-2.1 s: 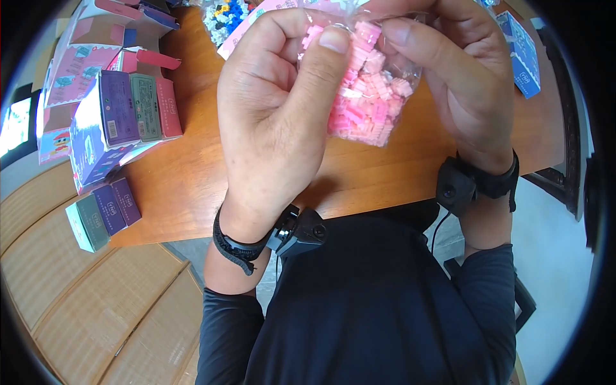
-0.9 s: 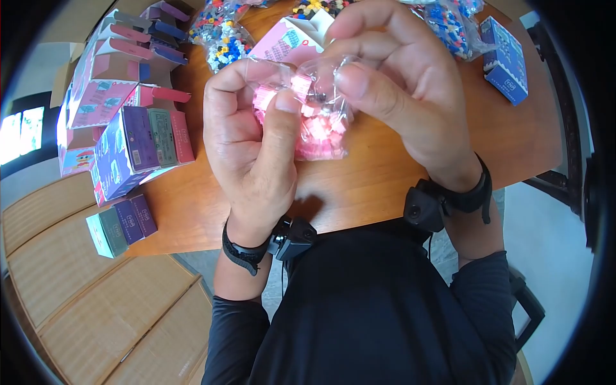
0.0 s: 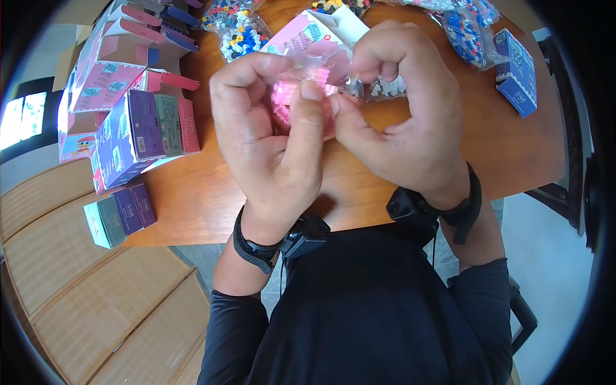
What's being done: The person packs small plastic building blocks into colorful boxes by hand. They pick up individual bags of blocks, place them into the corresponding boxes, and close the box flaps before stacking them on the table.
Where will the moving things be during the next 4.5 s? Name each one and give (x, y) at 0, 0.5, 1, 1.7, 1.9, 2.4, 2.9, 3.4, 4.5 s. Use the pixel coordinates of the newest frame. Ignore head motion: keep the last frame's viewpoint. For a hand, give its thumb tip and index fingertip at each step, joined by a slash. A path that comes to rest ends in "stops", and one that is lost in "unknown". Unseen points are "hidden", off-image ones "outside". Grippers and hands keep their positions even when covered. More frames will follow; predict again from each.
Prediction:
clear bag of pink blocks: (306, 96) (325, 102) (328, 108) (329, 106) (331, 114) (328, 115) (328, 112) (336, 113) (326, 113)
pink carton with white flap: (310, 38) (291, 59) stops
left hand: (313, 84)/(272, 61) (322, 86)/(287, 64) (319, 91)/(294, 66) (315, 89)/(284, 65) (315, 92)/(286, 66) (310, 89)/(291, 64) (313, 88)/(287, 68) stops
right hand: (351, 94)/(356, 59) (348, 92)/(337, 57) (346, 107)/(335, 65) (340, 98)/(335, 57) (348, 103)/(338, 62) (345, 110)/(339, 67) (339, 105)/(344, 59) (361, 98)/(353, 61) (344, 108)/(342, 68)

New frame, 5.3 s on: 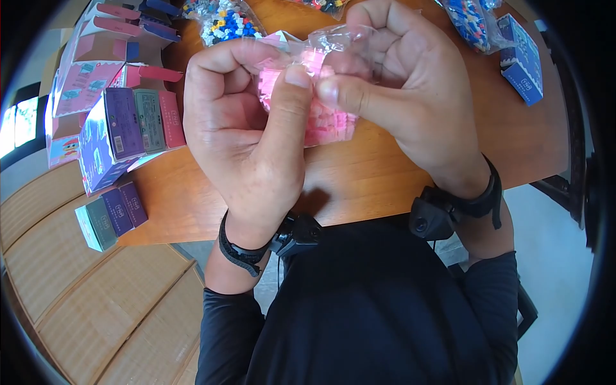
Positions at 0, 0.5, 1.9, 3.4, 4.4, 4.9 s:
clear bag of pink blocks: (313, 94) (310, 95) (323, 96) (338, 97) (335, 109) (332, 112)
left hand: (295, 72)/(270, 45) (282, 75)/(257, 50) (285, 76)/(261, 51) (292, 70)/(275, 35) (260, 76)/(281, 51) (258, 80)/(274, 51)
right hand: (334, 82)/(344, 42) (330, 85)/(345, 39) (332, 80)/(345, 46) (347, 75)/(343, 41) (358, 61)/(349, 37) (350, 65)/(342, 40)

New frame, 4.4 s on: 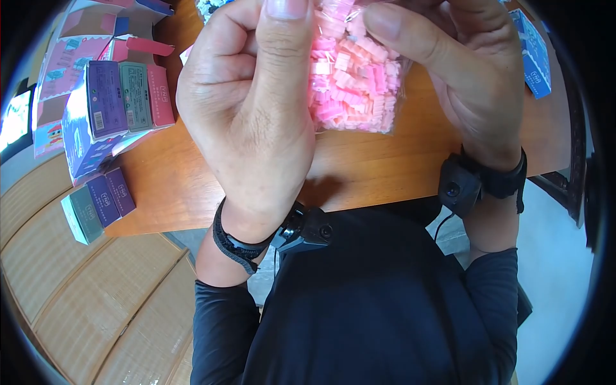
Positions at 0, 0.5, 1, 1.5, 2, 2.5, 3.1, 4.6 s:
clear bag of pink blocks: (351, 69) (346, 75) (344, 73) (342, 73) (336, 78) (350, 91) (348, 92) (363, 75)
left hand: (262, 27)/(287, 6) (259, 33)/(278, 7) (263, 35)/(275, 8) (264, 34)/(272, 10) (269, 44)/(270, 13) (277, 43)/(272, 11) (283, 42)/(269, 2) (286, 6)/(319, 8)
right hand: (379, 18)/outside (369, 23)/outside (359, 23)/outside (353, 25)/outside (346, 30)/(349, 10) (364, 52)/(371, 30) (359, 58)/(365, 4) (375, 52)/(381, 43)

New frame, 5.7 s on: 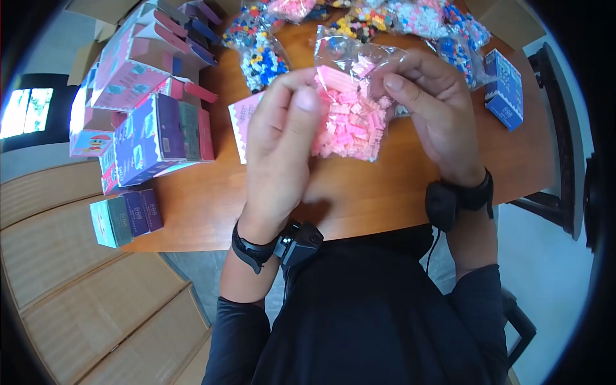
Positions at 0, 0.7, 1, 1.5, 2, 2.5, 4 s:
clear bag of pink blocks: (350, 108) (328, 122) (347, 37) (333, 53) (402, 47) (485, 85) (397, 130)
pink printed carton: (130, 77) (130, 77) (130, 77) (140, 69) (130, 36) (292, 94) (305, 139)
left hand: (329, 93)/(335, 73) (288, 143)/(240, 100) (111, 184)/(80, 158) (119, 87)/(99, 65) (79, 106)/(44, 79) (290, 138)/(261, 52) (314, 184)/(295, 103)
right hand: (390, 82)/(379, 76) (367, 107)/(343, 85) (386, 52)/(368, 27) (372, 58)/(349, 34) (458, 93)/(447, 23) (523, 113)/(516, 71) (422, 129)/(415, 95)

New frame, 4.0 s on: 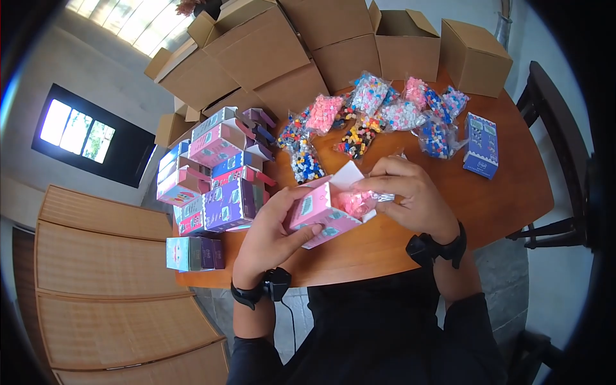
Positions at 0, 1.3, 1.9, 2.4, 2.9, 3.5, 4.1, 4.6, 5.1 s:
clear bag of pink blocks: (358, 202) (380, 169) (366, 171) (361, 201) (344, 217) (324, 236) (333, 231) hidden hidden
pink printed carton: (324, 212) (351, 231) (328, 216) (334, 225) (304, 233) (323, 231) (326, 224) (331, 223) (333, 227)
left hand: (323, 229)/(315, 194) (339, 242)/(337, 203) (322, 236)/(309, 198) (328, 250)/(313, 211) (300, 258)/(283, 224) (317, 254)/(315, 234) (322, 257)/(318, 229) (325, 235)/(314, 216) (333, 242)/(316, 213)
right hand: (375, 200)/(362, 185) (406, 152)/(390, 143) (392, 156)/(379, 149) (361, 202)/(366, 177) (351, 228)/(341, 212) (349, 241)/(335, 217) (353, 235)/(333, 218) (348, 224)/(367, 213) (345, 224)/(332, 214)

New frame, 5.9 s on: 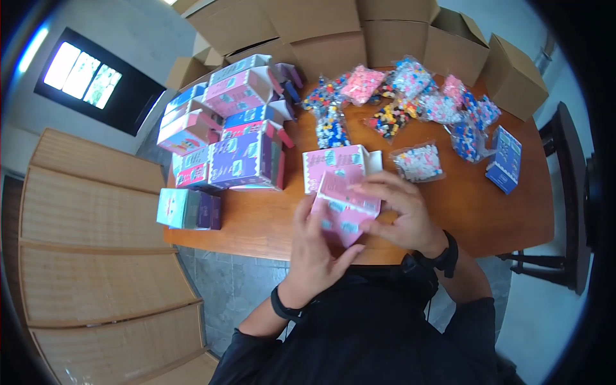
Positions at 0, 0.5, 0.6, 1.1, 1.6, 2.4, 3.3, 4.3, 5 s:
pink printed carton: (344, 209) (249, 230) (247, 223) (257, 212) stops
blue and hot-pink carton: (248, 120) (248, 120) (248, 120) (248, 120) (276, 121) (364, 133) (363, 137) (383, 140) (386, 150)
bag of red and multicolored blocks: hidden hidden hidden hidden hidden hidden hidden (444, 120) (426, 145)
left hand: (357, 241)/(324, 198) (248, 249)/(259, 228) (251, 244)/(262, 231) (274, 234)/(276, 220) (277, 134)/(278, 130) (366, 126)/(358, 118) (381, 164)/(348, 95) (383, 162)/(368, 100) (393, 171)/(383, 111)
right hand: (366, 225)/(358, 191) (352, 265)/(337, 242) (353, 265)/(339, 245) (355, 262)/(341, 243) (357, 253)/(348, 239) (383, 184)/(412, 127) (432, 152)/(430, 147) (470, 125)/(464, 115) (457, 142)/(451, 126)

